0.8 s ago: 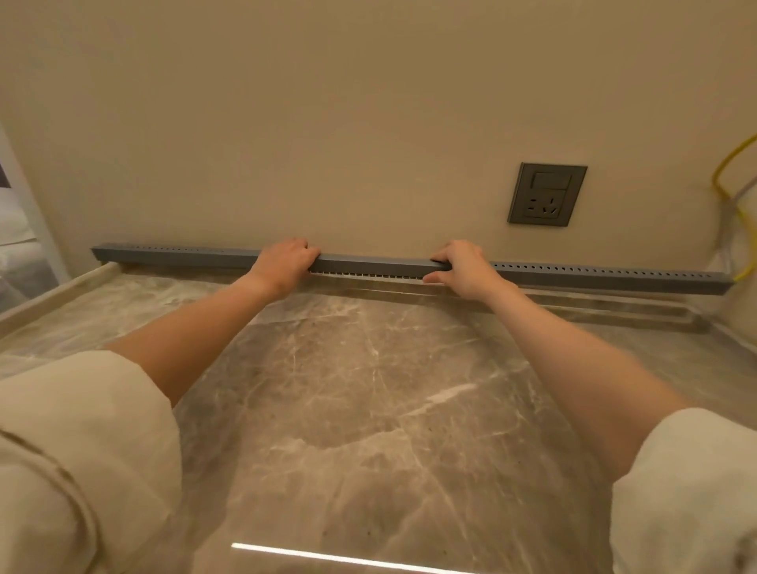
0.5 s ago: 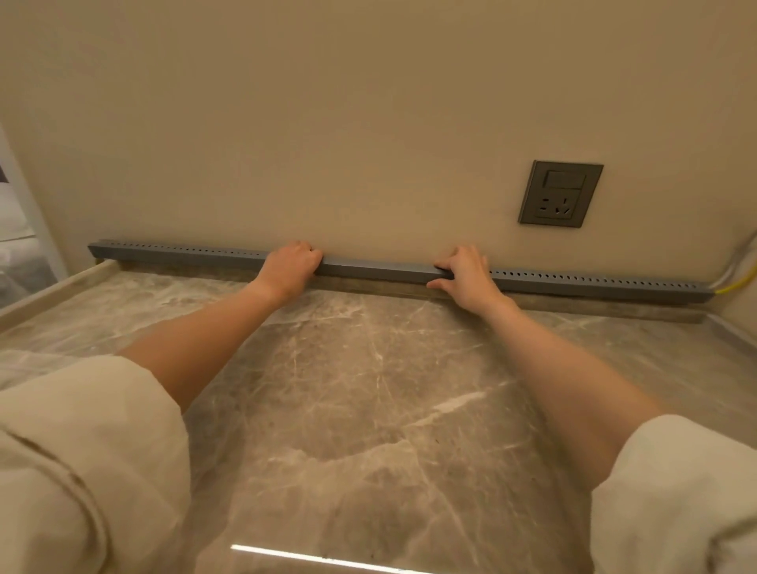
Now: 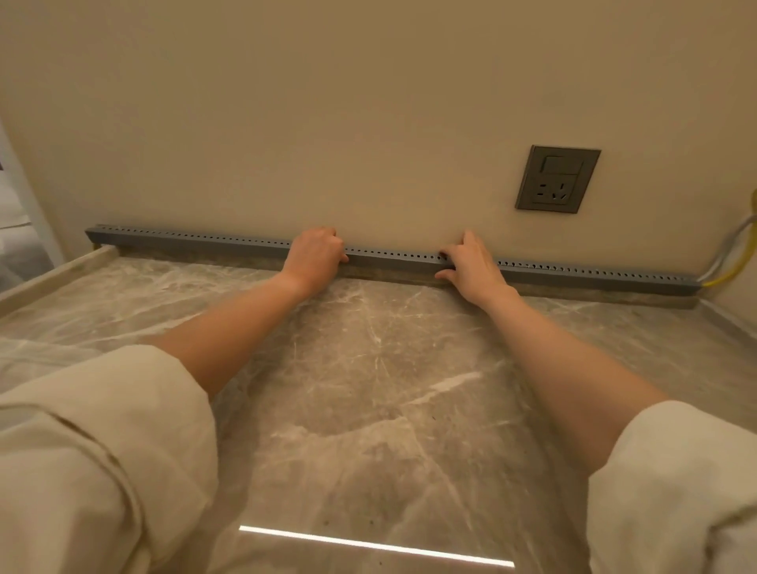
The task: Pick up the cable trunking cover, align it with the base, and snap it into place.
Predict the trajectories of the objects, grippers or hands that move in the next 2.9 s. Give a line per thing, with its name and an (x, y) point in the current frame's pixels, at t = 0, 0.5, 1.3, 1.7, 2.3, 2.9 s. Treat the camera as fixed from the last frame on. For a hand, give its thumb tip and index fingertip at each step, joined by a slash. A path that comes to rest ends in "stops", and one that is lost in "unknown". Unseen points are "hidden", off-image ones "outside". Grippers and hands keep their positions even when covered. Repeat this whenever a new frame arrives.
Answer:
left hand: (345, 254)/(330, 256) (360, 262)/(345, 263) (365, 259)/(353, 257) (366, 262)/(352, 255) (360, 268)/(345, 257) (345, 235)/(334, 215)
right hand: (438, 274)/(446, 257) (549, 276)/(553, 278) (537, 278)/(550, 276) (530, 279)/(547, 271) (511, 288)/(528, 273) (459, 243)/(472, 231)

